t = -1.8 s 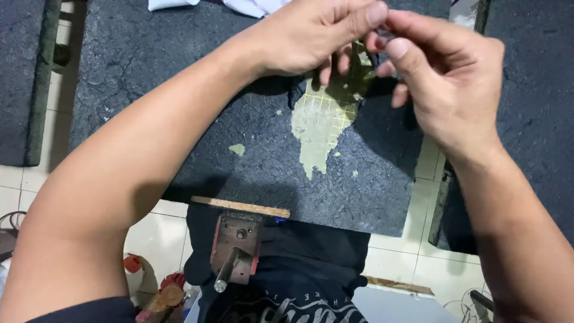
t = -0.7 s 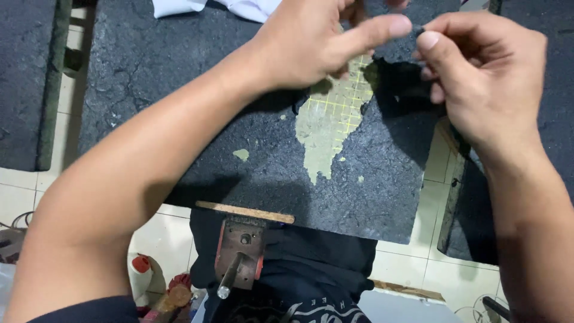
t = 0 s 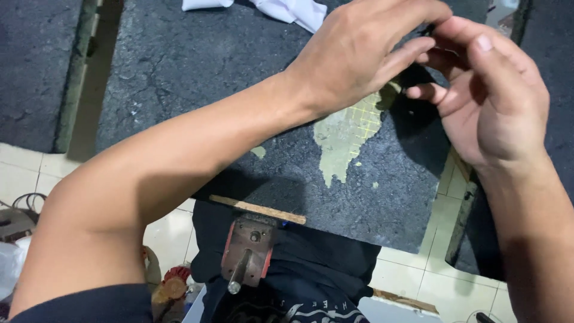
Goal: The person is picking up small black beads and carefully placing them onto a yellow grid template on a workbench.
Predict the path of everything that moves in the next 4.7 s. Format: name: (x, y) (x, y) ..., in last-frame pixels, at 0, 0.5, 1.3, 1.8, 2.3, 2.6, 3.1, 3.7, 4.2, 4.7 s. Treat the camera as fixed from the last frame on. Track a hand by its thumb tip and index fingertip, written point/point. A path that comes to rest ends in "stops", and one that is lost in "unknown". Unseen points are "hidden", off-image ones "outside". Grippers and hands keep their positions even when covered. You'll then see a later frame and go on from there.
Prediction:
left hand: (431, 41)/(442, 26) (433, 29)/(427, 40) (301, 104)/(312, 108) (312, 98)/(338, 66) (316, 101)/(306, 90) (317, 88)/(326, 90) (357, 66)/(369, 51) (393, 74)/(413, 61) (413, 74)/(404, 69) (410, 65)/(409, 60)
right hand: (476, 43)/(445, 27) (465, 51)/(443, 34) (442, 56)/(434, 53) (437, 59)/(430, 57) (410, 83)/(410, 59) (369, 128)/(366, 65) (404, 87)/(395, 48) (467, 36)/(456, 32) (450, 46)/(443, 46) (461, 35)/(450, 40)

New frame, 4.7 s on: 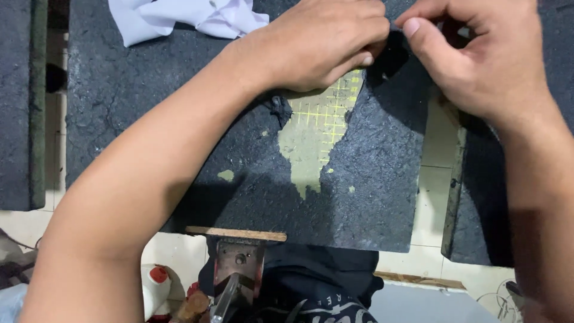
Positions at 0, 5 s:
right hand: (413, 20)/(404, 27) (362, 56)/(359, 55)

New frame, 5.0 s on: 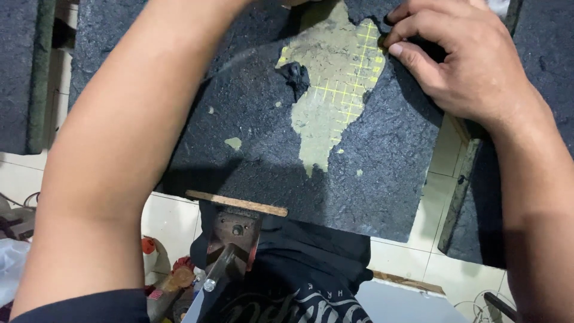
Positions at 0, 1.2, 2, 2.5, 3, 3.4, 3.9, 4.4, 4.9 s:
right hand: (392, 46)/(389, 45) (398, 49)/(394, 45) (424, 8)/outside (416, 14)/(420, 17) outside/(443, 8) (425, 19)/(433, 9) (415, 26)/(423, 31) (428, 21)/(427, 26) (410, 34)/(419, 41)

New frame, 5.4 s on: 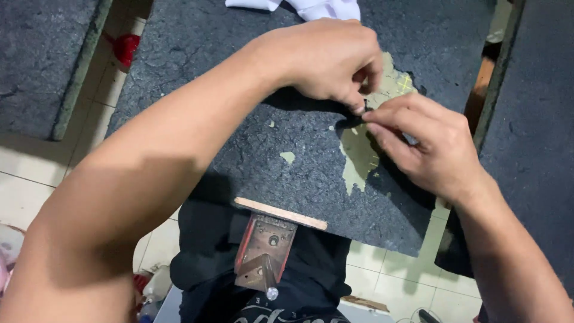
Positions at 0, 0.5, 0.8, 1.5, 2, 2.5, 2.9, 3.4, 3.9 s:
left hand: (357, 111)/(365, 95) (366, 93)/(371, 94) (349, 91)/(365, 108) (341, 114)/(329, 110) (365, 181)/(392, 121) (323, 175)/(347, 133) (331, 163)/(338, 137) (338, 172)/(372, 123) (329, 173)/(345, 137)
right hand: (369, 128)/(366, 118) (357, 128)/(350, 121) (376, 149)/(350, 123) (451, 103)/(427, 93) (447, 100)/(428, 88) (446, 99)/(427, 87) (453, 97)/(433, 84) (441, 87)/(421, 76) (458, 92)/(436, 80)

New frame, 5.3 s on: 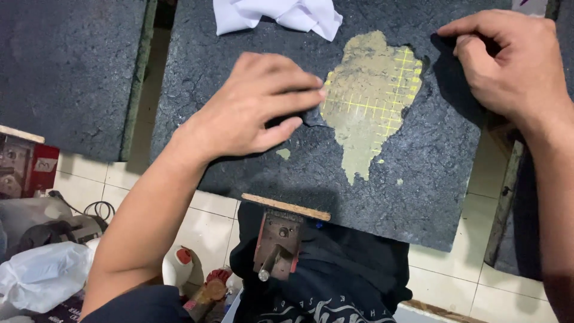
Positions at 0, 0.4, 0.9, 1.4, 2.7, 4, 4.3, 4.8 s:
lump of black rubbery coating: (313, 117) (312, 114) (332, 107) (334, 108) stops
left hand: (297, 115)/(322, 98) (300, 114)/(309, 99) (338, 112)/(316, 106) (326, 119)/(336, 101) (423, 64)/(448, 39) (440, 53)/(439, 55) (413, 57)/(426, 37) (428, 47)/(418, 42)
right hand: (469, 41)/(442, 34) (462, 41)/(436, 33) (445, 42)/(436, 36) (440, 45)/(438, 36) outside/(509, 7) (421, 61)/(436, 70) (428, 56)/(438, 69) (436, 52)/(448, 69)

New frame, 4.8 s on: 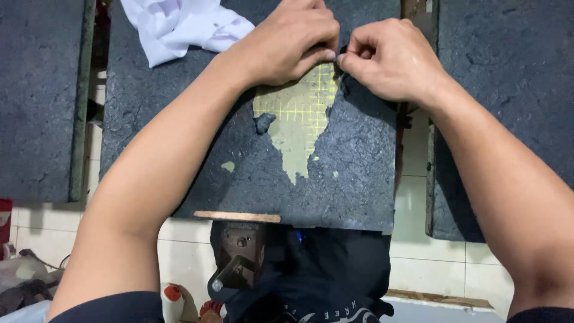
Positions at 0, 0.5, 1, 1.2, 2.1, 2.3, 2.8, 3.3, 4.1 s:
left hand: (334, 54)/(325, 51) (335, 49)/(325, 48) (328, 39)/(345, 20) (323, 62)/(326, 53) (330, 47)/(322, 44) (331, 45)/(324, 42) (312, 41)/(317, 30) (307, 56)/(303, 52) (308, 40)/(304, 40)
right hand: (345, 57)/(358, 70) (342, 58)/(358, 71) (332, 63)/(340, 47) (331, 61)/(337, 59) (340, 58)/(349, 55) (344, 53)/(350, 57) (335, 51)/(339, 32) (333, 48)/(338, 48) (337, 38)/(338, 48)

